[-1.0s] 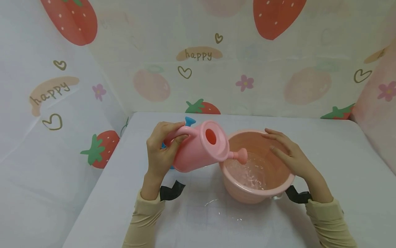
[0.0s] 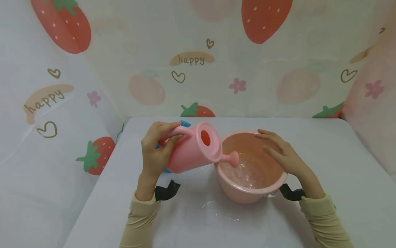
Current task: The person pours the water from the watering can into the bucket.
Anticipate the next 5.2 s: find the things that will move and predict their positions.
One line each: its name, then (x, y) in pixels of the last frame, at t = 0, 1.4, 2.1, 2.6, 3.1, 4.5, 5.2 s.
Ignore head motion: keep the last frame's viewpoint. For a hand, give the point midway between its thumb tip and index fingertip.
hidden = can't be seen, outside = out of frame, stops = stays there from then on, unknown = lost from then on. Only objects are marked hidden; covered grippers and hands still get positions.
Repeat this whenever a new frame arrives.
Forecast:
left hand: (180, 130) (182, 127) (183, 127) (183, 126) (184, 126) stops

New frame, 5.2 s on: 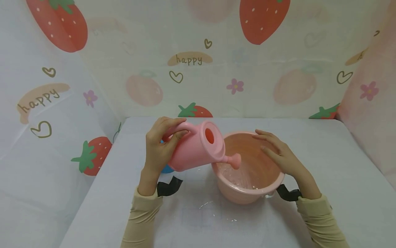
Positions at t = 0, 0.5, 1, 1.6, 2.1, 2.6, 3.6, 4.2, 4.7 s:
pink watering can: (196, 147) (197, 146) (198, 146) (198, 144) (198, 144) (199, 143) (199, 142) stops
left hand: (185, 127) (185, 127) (187, 126) (189, 124) (191, 123) (192, 122) (194, 121) (198, 121) (200, 120)

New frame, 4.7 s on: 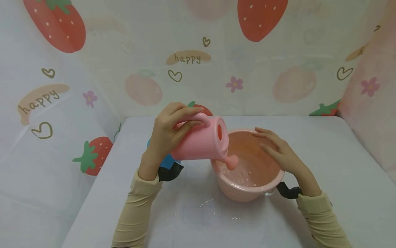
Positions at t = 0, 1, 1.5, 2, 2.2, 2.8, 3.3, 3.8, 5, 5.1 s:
pink watering can: (200, 139) (202, 138) (202, 138) (201, 137) (200, 137) (197, 135) (194, 135) (191, 137) (194, 142) (194, 142)
left hand: (198, 119) (204, 117) (205, 117) (204, 116) (202, 115) (196, 114) (186, 116) (174, 118) (169, 126) (170, 126)

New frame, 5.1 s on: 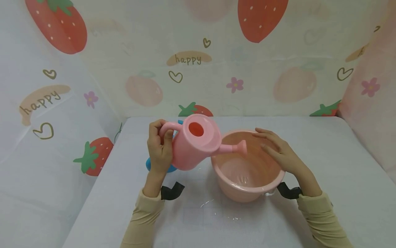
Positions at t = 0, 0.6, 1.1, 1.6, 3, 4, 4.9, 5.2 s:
pink watering can: (195, 143) (194, 144) (195, 147) (195, 147) (168, 131) (141, 127) (126, 128) (123, 129)
left hand: (171, 127) (171, 128) (173, 130) (174, 131) (143, 126) (118, 125) (106, 130) (104, 132)

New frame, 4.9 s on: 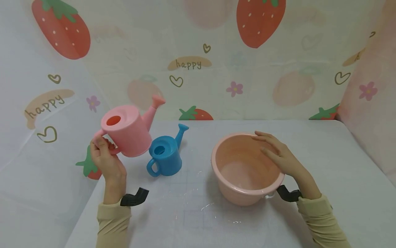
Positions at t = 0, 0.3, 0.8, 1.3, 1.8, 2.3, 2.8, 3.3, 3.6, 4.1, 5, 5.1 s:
pink watering can: (127, 131) (125, 132) (127, 136) (126, 138) (126, 139) (127, 140) (126, 142) stops
left hand: (108, 133) (106, 135) (110, 140) (112, 141) (112, 142) (113, 143) (113, 144) (114, 144) (115, 145) (114, 146) (109, 148) (109, 149)

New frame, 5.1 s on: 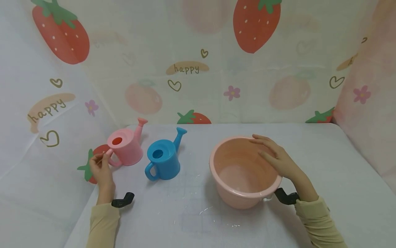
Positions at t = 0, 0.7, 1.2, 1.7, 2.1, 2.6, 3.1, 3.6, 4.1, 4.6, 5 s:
left hand: (109, 151) (108, 154) (114, 156) (126, 157) (134, 157) (141, 159) (147, 161) (151, 161) stops

